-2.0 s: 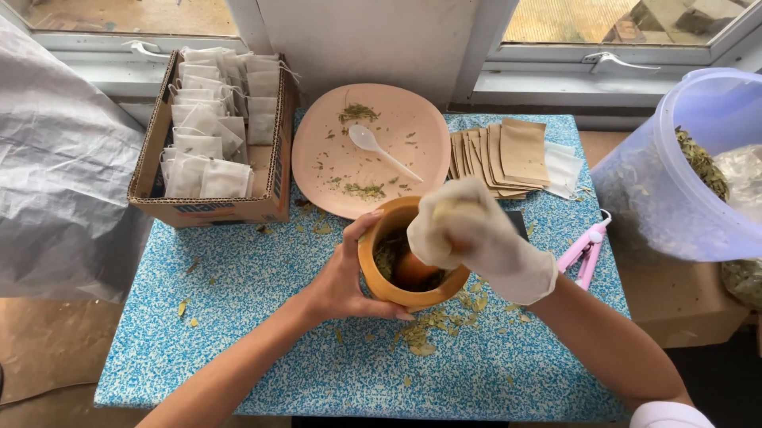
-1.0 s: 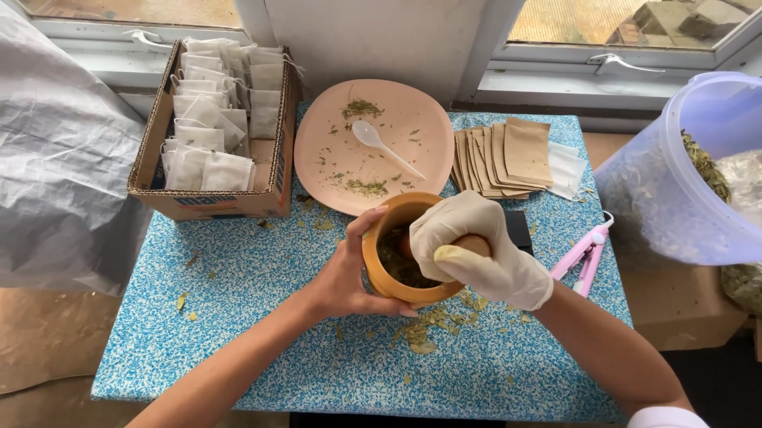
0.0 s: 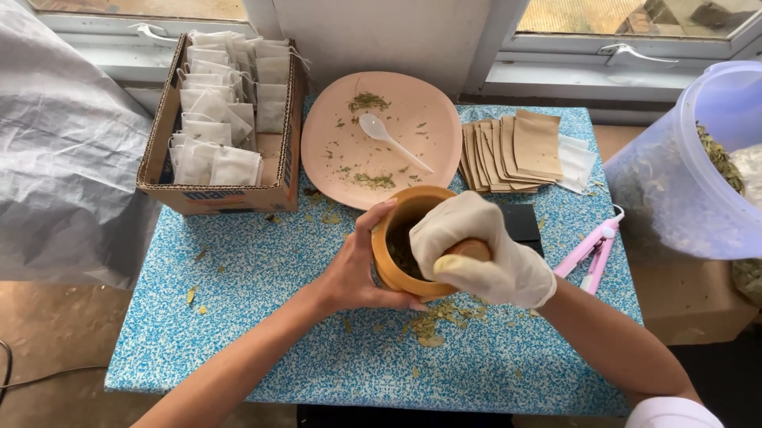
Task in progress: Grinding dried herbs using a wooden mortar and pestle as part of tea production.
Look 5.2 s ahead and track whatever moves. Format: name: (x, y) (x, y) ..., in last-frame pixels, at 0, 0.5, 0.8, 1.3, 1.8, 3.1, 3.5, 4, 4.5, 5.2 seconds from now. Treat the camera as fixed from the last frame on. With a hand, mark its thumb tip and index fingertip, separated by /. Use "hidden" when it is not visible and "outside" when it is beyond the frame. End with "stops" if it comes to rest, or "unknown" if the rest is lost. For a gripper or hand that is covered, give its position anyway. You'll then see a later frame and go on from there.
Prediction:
wooden pestle: (452, 248) (445, 264) (466, 242) (450, 238) (418, 239) (414, 225) (404, 229) (403, 237) stops
wooden mortar: (424, 245) (426, 245) (429, 245) (424, 244) (418, 263) (432, 252) stops
left hand: (423, 307)/(397, 195) (422, 303)/(396, 194) (423, 307)/(399, 197) (421, 309)/(396, 196) (457, 285)/(436, 214) (475, 228)/(444, 234) (442, 204)/(429, 254) (441, 211)/(423, 268) (435, 211)/(415, 274) (439, 221)/(422, 277)
right hand: (429, 266)/(446, 290) (418, 277)/(432, 299) (489, 179)/(470, 235) (395, 257)/(414, 243) (426, 262)/(390, 174) (472, 271)/(456, 213) (469, 272)/(438, 223) (471, 273)/(439, 228) (473, 279)/(438, 226) (473, 282)/(440, 222)

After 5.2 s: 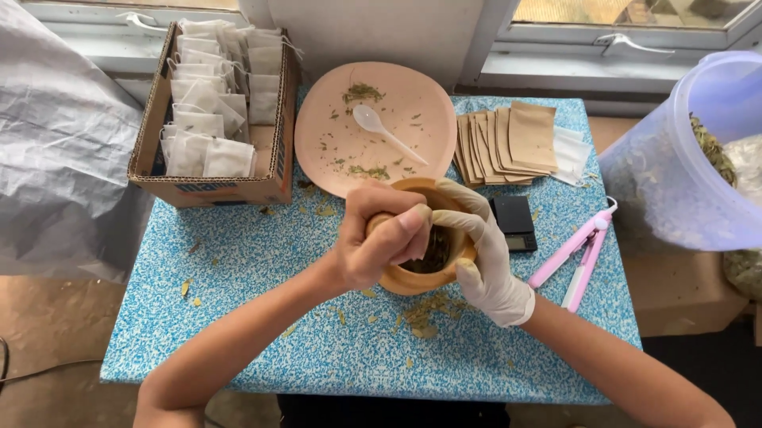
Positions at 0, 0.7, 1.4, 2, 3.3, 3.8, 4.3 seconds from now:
wooden pestle: (388, 231) (393, 236) (403, 266) (422, 206) (463, 226) stops
left hand: (427, 211)/(410, 267) (433, 213)/(411, 268) (450, 259)/(419, 298) (443, 193)/(467, 148) (402, 299)/(399, 180) (406, 297)/(402, 182) (408, 296)/(401, 182)
right hand: (463, 272)/(431, 213) (449, 271)/(431, 209) (464, 268)/(432, 218) (392, 244)/(406, 164) (525, 270)/(450, 264) (450, 232)/(464, 272) (430, 210)/(449, 258)

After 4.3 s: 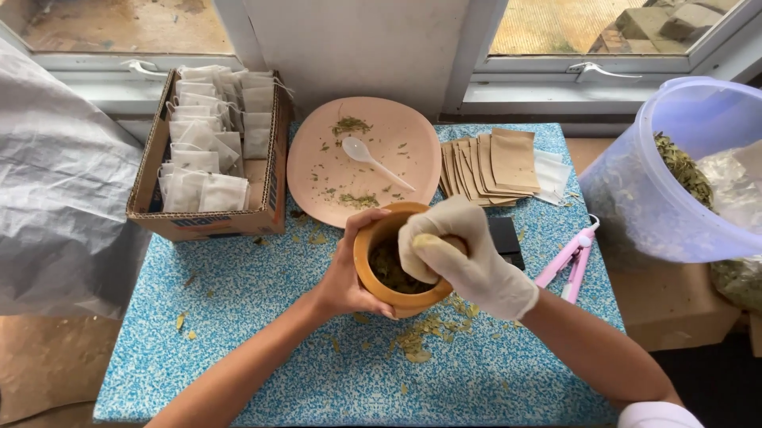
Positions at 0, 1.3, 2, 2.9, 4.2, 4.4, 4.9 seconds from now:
wooden pestle: (438, 248) (428, 250) (433, 248) (434, 255) (430, 263) (430, 242) (431, 246)
right hand: (409, 238)/(431, 283) (434, 191)/(445, 250) (451, 185)/(443, 240) (465, 189)/(450, 255) (443, 202)/(447, 260) (448, 181)/(447, 240) (436, 195)/(455, 253)

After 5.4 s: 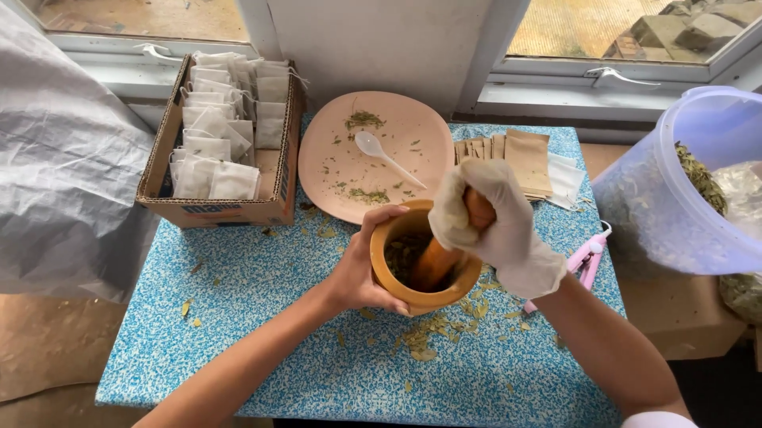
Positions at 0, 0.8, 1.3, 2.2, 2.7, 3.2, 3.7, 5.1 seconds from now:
wooden pestle: (450, 243) (439, 265) (433, 251) (444, 233) (443, 249) (445, 277) (440, 269) (439, 265)
right hand: (469, 174)/(459, 233) (466, 241)/(454, 294) (422, 227)/(453, 273) (489, 151)/(461, 214) (478, 171)/(455, 242) (422, 292)/(442, 320) (440, 296)/(445, 324) (442, 222)/(445, 280)

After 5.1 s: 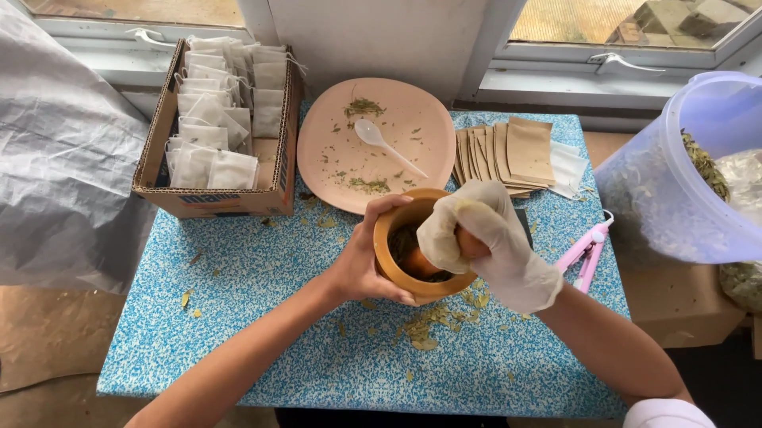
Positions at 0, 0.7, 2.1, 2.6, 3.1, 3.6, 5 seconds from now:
wooden pestle: (445, 252) (448, 238) (453, 230) (452, 246) (457, 233) (451, 253) (456, 242)
right hand: (450, 208)/(451, 268) (475, 154)/(455, 220) (468, 164)/(462, 226) (482, 176)/(460, 245) (506, 199)/(461, 257) (485, 196)/(453, 269) (474, 186)/(456, 256)

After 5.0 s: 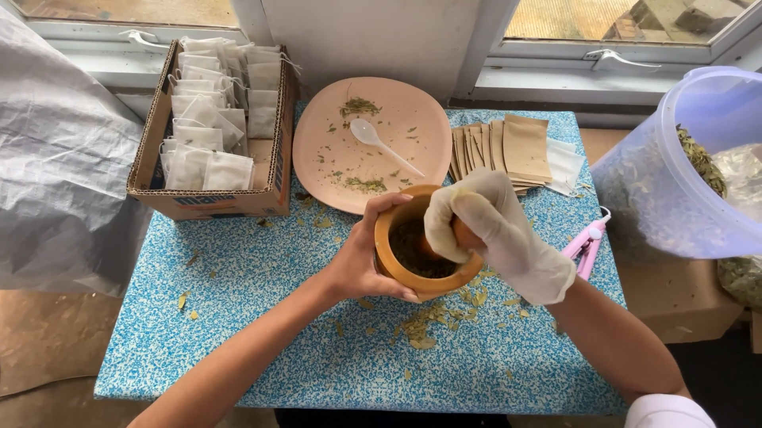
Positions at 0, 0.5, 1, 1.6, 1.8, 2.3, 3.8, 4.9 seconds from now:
wooden pestle: (451, 239) (455, 242) (448, 239) (454, 248) (456, 261) (469, 257) (452, 249) (456, 232)
right hand: (469, 182)/(452, 253) (490, 173)/(463, 251) (481, 207)/(451, 262) (464, 240)/(453, 279) (502, 213)/(464, 283) (544, 205)/(496, 282) (482, 218)/(441, 270) (505, 170)/(451, 240)

